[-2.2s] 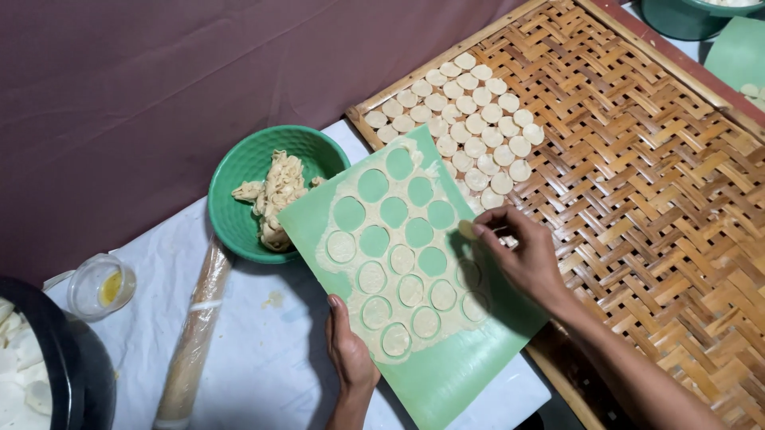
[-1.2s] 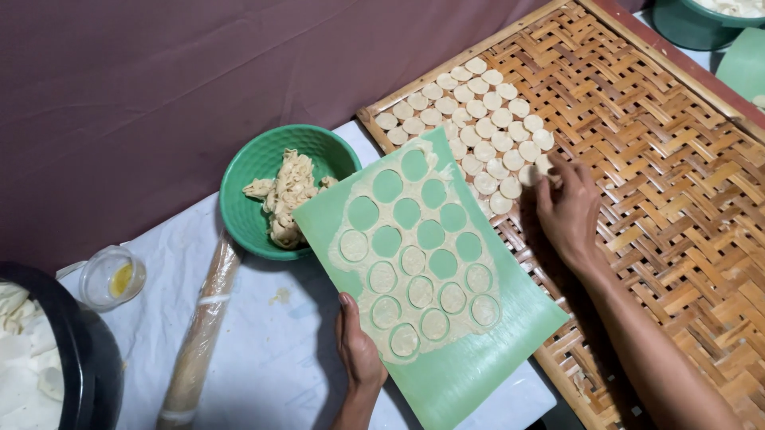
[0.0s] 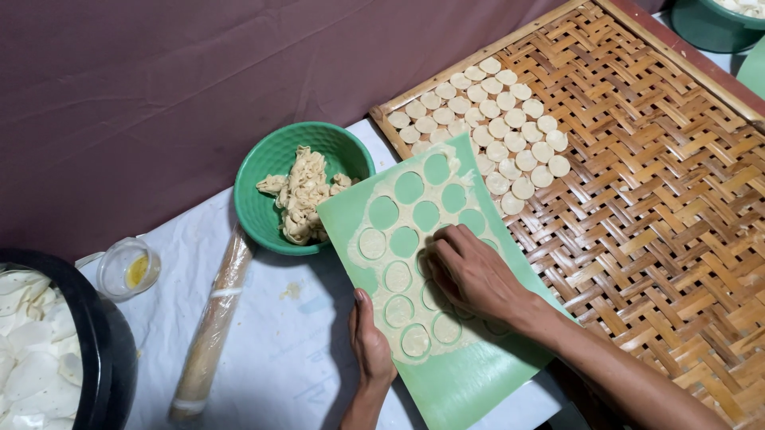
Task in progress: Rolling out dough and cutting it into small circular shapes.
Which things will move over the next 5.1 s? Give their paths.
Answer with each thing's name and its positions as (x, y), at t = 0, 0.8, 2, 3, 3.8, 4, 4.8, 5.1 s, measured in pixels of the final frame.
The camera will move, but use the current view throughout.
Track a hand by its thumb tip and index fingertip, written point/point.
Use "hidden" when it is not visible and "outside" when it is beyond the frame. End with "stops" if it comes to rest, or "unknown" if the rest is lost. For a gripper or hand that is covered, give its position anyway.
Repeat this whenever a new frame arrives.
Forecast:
green plastic sheet with cut dough: (436, 275) (436, 274) (434, 278) (405, 271) (384, 303) (383, 312) (379, 293) (377, 291)
small round dough disc: (427, 263) (427, 262) (569, 151) (563, 156) stops
small round dough disc: hidden hidden (462, 301) (436, 294) (463, 287) (479, 247) stops
small round dough disc: hidden hidden (490, 284) hidden hidden (442, 310) (442, 293) (438, 291)
small round dough disc: (435, 296) (433, 294) (429, 294) (407, 286) (386, 324) (382, 331) (382, 314) (381, 313)
small round dough disc: (447, 328) (444, 327) (442, 327) (422, 319) (403, 358) (400, 365) (400, 347) (400, 346)
small round dough disc: hidden hidden (494, 316) hidden (454, 336) (451, 342) (452, 325) (448, 323)
small round dough disc: (398, 312) (396, 311) (394, 310) (372, 308) (350, 351) (348, 358) (345, 340) (344, 341)
small round dough disc: (397, 277) (394, 276) (391, 276) (368, 272) (343, 314) (341, 321) (337, 302) (336, 304)
small round dough disc: (372, 244) (369, 243) (365, 242) (336, 241) (308, 284) (306, 290) (301, 272) (298, 273)
left hand: (358, 298)/(375, 286) (354, 296)/(378, 286) (351, 296)/(370, 282) (325, 297)/(347, 275) (299, 346)/(323, 319) (296, 352)/(321, 326) (292, 335)/(317, 309) (291, 337)/(316, 308)
right hand: (430, 272)/(428, 251) (432, 277)/(424, 259) (574, 145)/(581, 141) (441, 293)/(444, 282) (470, 284)/(462, 271) (482, 248)/(479, 238) (472, 260)/(466, 249) (447, 296)/(444, 279)

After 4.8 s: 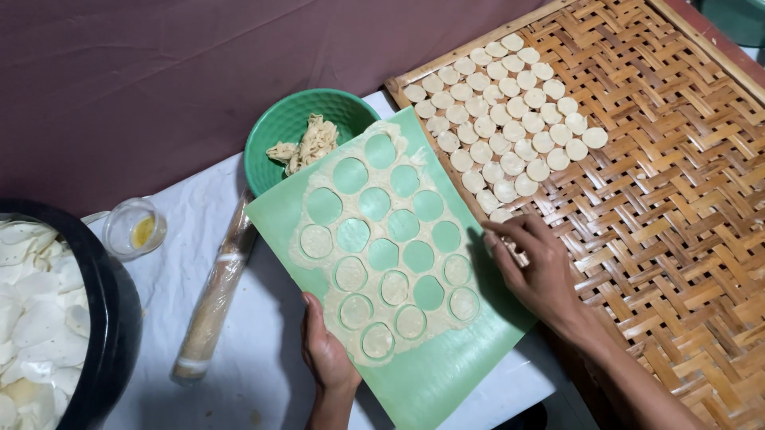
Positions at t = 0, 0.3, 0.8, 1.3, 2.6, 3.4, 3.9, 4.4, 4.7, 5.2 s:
green plastic sheet with cut dough: (392, 268) (390, 265) (392, 276) (397, 276) (418, 266) (422, 271) (424, 272) (423, 267) stops
small round dough disc: (457, 270) (453, 268) (457, 278) (502, 222) (522, 210) stops
small round dough disc: (394, 288) (393, 287) (397, 296) (399, 295) (420, 285) (440, 297) (539, 201) (548, 197) stops
small round dough disc: (410, 321) (410, 320) (413, 329) (415, 328) (432, 320) (438, 324) (440, 323) (439, 320) (439, 318) (444, 316)
small round dough disc: (464, 303) (460, 302) (463, 311) (466, 310) hidden hidden (492, 310) (490, 306) hidden hidden
small round dough disc: (356, 311) (355, 312) (360, 319) (361, 318) (382, 307) (387, 309) stops
small round dough disc: (350, 274) (349, 275) (355, 283) (356, 282) (378, 269) (385, 272) (386, 273) (383, 270) stops
small round dough disc: (316, 241) (313, 242) (321, 251) (323, 250) (345, 235) (355, 238) stops
left hand: (304, 301)/(329, 279) (303, 304)/(328, 278) (309, 310)/(334, 288) (312, 309)/(338, 286) (332, 294)/(358, 272) (341, 296)/(364, 274) stops
right hand: (489, 240)/(484, 229) (461, 275)/(459, 257) (461, 279)/(463, 269) (510, 224)/(510, 218) (428, 294)/(425, 276) (452, 301)/(444, 286) (543, 199)/(546, 196) (537, 215)/(540, 199) (458, 315)/(449, 298) (451, 319)/(453, 314)

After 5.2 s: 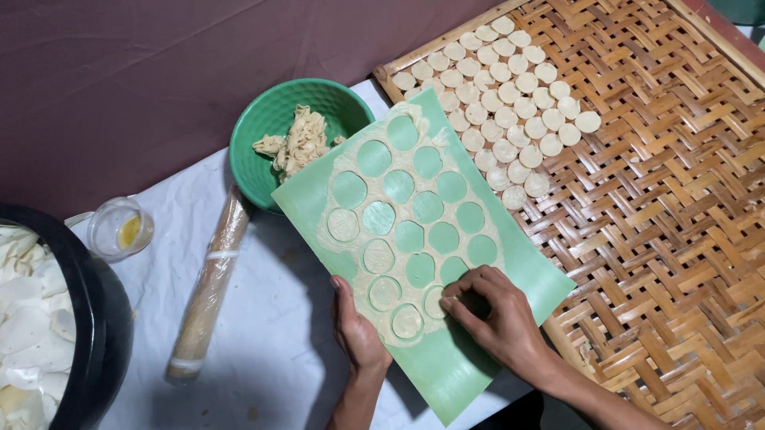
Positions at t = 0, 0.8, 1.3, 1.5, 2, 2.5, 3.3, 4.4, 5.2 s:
green plastic sheet with cut dough: (416, 251) (422, 251) (421, 254) (420, 254) (412, 247) (418, 253) (420, 258) (435, 249) (437, 253)
small round dough disc: (438, 302) (532, 190) (559, 162) stops
small round dough disc: hidden (494, 285) (494, 287) (495, 286) (489, 279) (505, 278) (576, 150) stops
small round dough disc: (384, 294) (391, 291) (391, 294) (389, 293) (383, 290) (389, 295) (389, 298) (399, 294) (507, 224)
small round dough disc: (378, 256) (384, 256) (383, 258) (382, 258) (374, 255) (380, 260) (380, 264) (396, 255) (400, 258)
small round dough disc: (343, 225) (349, 224) (349, 226) (347, 226) (337, 224) (346, 228) (346, 233) (360, 224) (365, 227)
left hand: (335, 285)/(357, 261) (339, 283)/(364, 260) (339, 283)/(364, 258) (337, 284)/(362, 258) (331, 285)/(354, 255) (337, 286)/(362, 259) (337, 290)/(361, 264) (353, 286)/(379, 262) (358, 285)/(381, 263)
right hand: (445, 306)/(447, 300) (539, 190)/(537, 183) (564, 158)/(564, 160) (557, 180)/(570, 158) (495, 283)/(495, 270) (518, 277)/(514, 256) (589, 139)/(587, 141) (416, 306)/(407, 283) (520, 231)/(518, 216)

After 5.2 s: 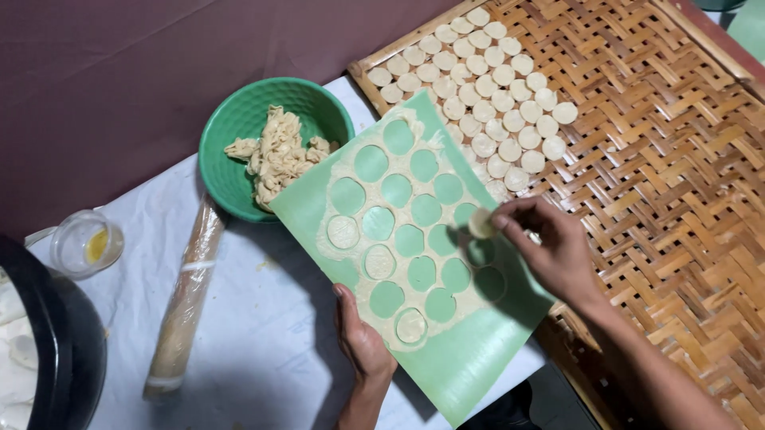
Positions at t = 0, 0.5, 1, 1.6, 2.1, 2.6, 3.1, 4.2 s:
green plastic sheet with cut dough: (416, 254) (419, 256) (427, 255) (441, 258) (442, 265) (425, 298) (411, 325) (441, 314)
small round dough disc: (483, 223) (571, 131) (560, 126) stops
small round dough disc: (379, 262) (382, 262) (389, 260) (395, 265) (401, 272) (468, 247) (484, 223) (481, 201)
small round dough disc: (342, 232) (346, 232) (354, 226) (364, 232) (369, 238) (350, 275) (334, 305) (358, 303)
left hand: (337, 293)/(360, 267) (337, 292)/(363, 266) (345, 290)/(369, 267) (355, 294)/(382, 278) (360, 299)/(382, 283) unknown
right hand: (497, 229)/(495, 213) (579, 132)/(580, 128) (486, 217)/(480, 190) (414, 278)/(398, 251) (402, 274)/(403, 264) (474, 248)/(471, 238) (489, 216)/(492, 211) (398, 321)/(376, 294)

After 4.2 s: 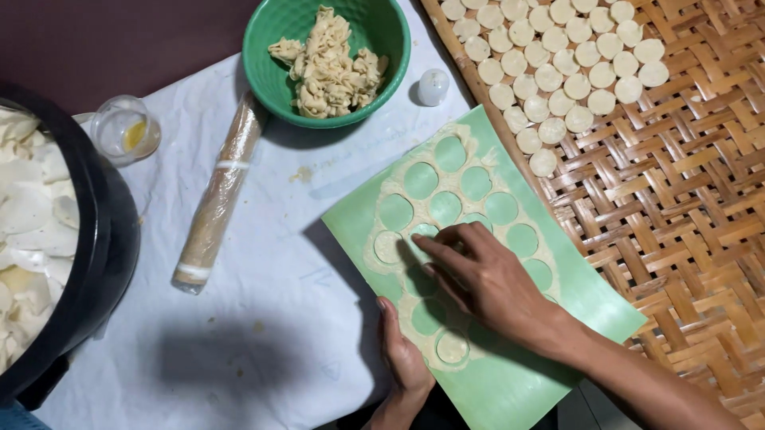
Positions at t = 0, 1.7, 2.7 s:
small round dough disc: (390, 247) (571, 146) (567, 146)
left hand: (382, 308)/(402, 286) (373, 322)/(396, 295) (382, 310)/(397, 287)
right hand: (436, 268)/(417, 237) (574, 148)/(578, 142) (471, 354)/(455, 332)

